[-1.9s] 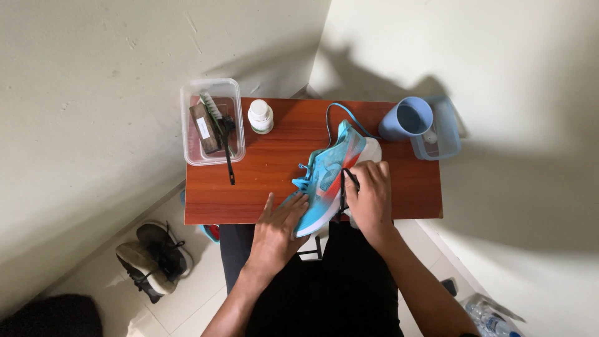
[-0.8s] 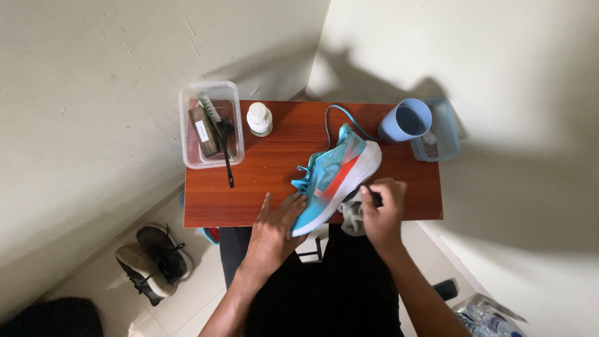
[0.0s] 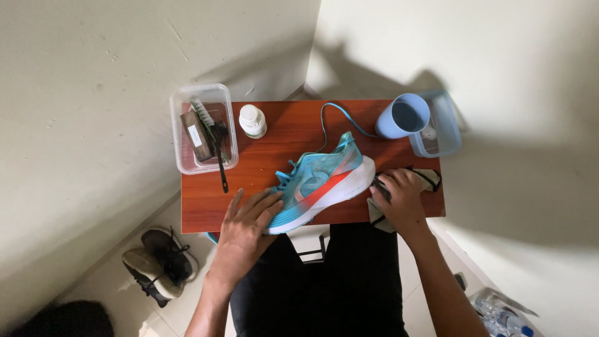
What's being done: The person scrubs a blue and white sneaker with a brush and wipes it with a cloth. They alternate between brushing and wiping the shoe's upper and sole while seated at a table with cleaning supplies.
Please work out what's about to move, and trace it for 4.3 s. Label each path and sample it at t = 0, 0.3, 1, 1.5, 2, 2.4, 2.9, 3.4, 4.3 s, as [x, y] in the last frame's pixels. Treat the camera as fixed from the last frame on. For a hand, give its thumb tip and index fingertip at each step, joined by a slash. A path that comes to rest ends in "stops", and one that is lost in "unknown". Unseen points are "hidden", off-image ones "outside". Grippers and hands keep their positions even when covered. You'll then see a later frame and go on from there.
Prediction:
blue and white sneaker with red stripe: [320, 187] [318, 190] [313, 197] [308, 182] [291, 186] [307, 182] stops
black long-handled brush: [220, 159] [220, 159] [220, 159] [220, 159] [220, 159] [217, 148] [234, 135] [398, 148] [438, 135]
left hand: [275, 233]/[284, 203] [266, 238]/[277, 207] [263, 236]/[277, 203] [279, 218]/[261, 190] [235, 200]/[221, 190] [222, 185]/[222, 179] [263, 200]/[252, 184] [391, 197]/[394, 178] [432, 184]/[439, 165]
right hand: [371, 184]/[380, 176] [365, 209]/[382, 167] [341, 208]/[346, 195] [330, 193]/[332, 175] [255, 177]/[255, 164] [218, 169]/[216, 165] [251, 159]/[246, 144] [409, 176]/[407, 161] [449, 148]/[448, 138]

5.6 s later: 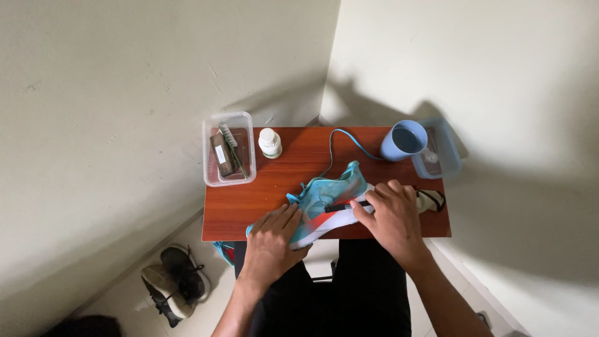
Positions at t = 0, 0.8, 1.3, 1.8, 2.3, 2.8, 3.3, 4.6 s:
black long-handled brush: [354, 205] [356, 205] [355, 210] [341, 217] [337, 220] [334, 220] [337, 225] [354, 216]
right hand: [354, 202]/[372, 207] [354, 202]/[379, 207] [350, 206]/[374, 210] [334, 213]/[359, 214] [330, 212]/[354, 217] [328, 216]/[350, 218] [333, 217]/[358, 223] [349, 209]/[378, 221]

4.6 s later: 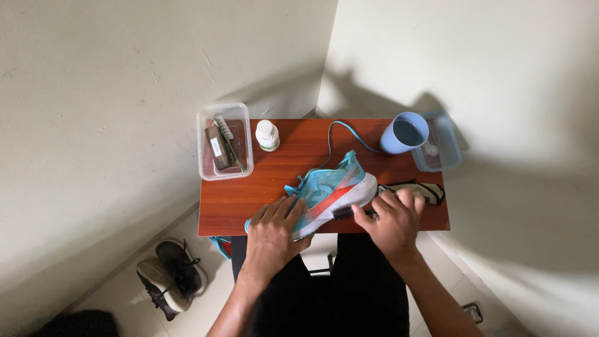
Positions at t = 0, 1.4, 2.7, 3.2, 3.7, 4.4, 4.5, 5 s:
black long-handled brush: [357, 212] [356, 213] [347, 215] [355, 206] [344, 205] [363, 195] [378, 192] [369, 200]
right hand: [351, 204]/[380, 216] [348, 207]/[380, 218] [340, 208]/[370, 220] [346, 198]/[373, 207] [333, 197]/[362, 207] [356, 186]/[383, 199] [365, 183]/[393, 199] [359, 192]/[387, 207]

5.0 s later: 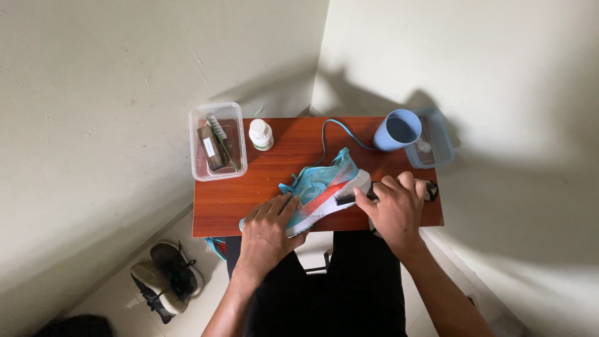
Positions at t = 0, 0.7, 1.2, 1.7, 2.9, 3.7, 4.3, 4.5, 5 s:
black long-handled brush: [362, 197] [350, 209] [349, 209] [349, 210] [356, 209] [351, 202] [343, 198] [357, 187] [354, 186]
right hand: [352, 189]/[380, 203] [341, 204]/[370, 216] [338, 205]/[368, 217] [339, 207]/[368, 216] [348, 203]/[375, 216] [343, 193]/[369, 206] [333, 192]/[357, 202] [350, 178]/[372, 191] [346, 176]/[368, 189]

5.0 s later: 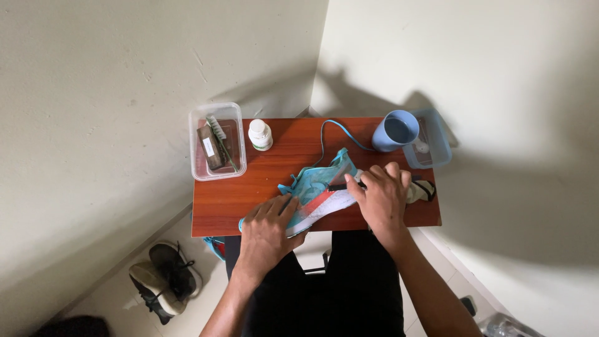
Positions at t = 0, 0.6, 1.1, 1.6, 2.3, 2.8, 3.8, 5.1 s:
black long-handled brush: [352, 186] [353, 191] [356, 197] [373, 199] [351, 206] [348, 208] [342, 193] [360, 184]
right hand: [344, 177]/[366, 190] [345, 180]/[366, 191] [347, 187]/[370, 199] [360, 191]/[381, 204] [343, 199]/[366, 213] [340, 198]/[364, 213] [334, 180]/[354, 193] [357, 170]/[374, 188]

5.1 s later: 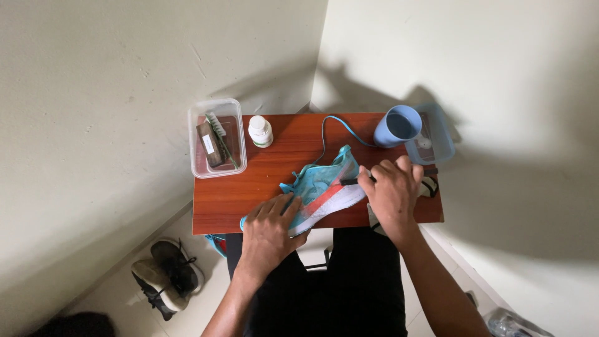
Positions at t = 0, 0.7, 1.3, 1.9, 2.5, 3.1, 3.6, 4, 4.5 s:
black long-handled brush: [361, 181] [334, 199] [347, 202] [357, 205] [369, 201] [371, 198] [372, 194] [348, 199] [337, 199]
right hand: [359, 167]/[376, 185] [329, 186]/[348, 199] [344, 188]/[363, 203] [355, 193]/[372, 209] [370, 188]/[385, 204] [371, 186]/[387, 202] [368, 181]/[383, 197] [344, 183]/[363, 198] [336, 180]/[352, 197]

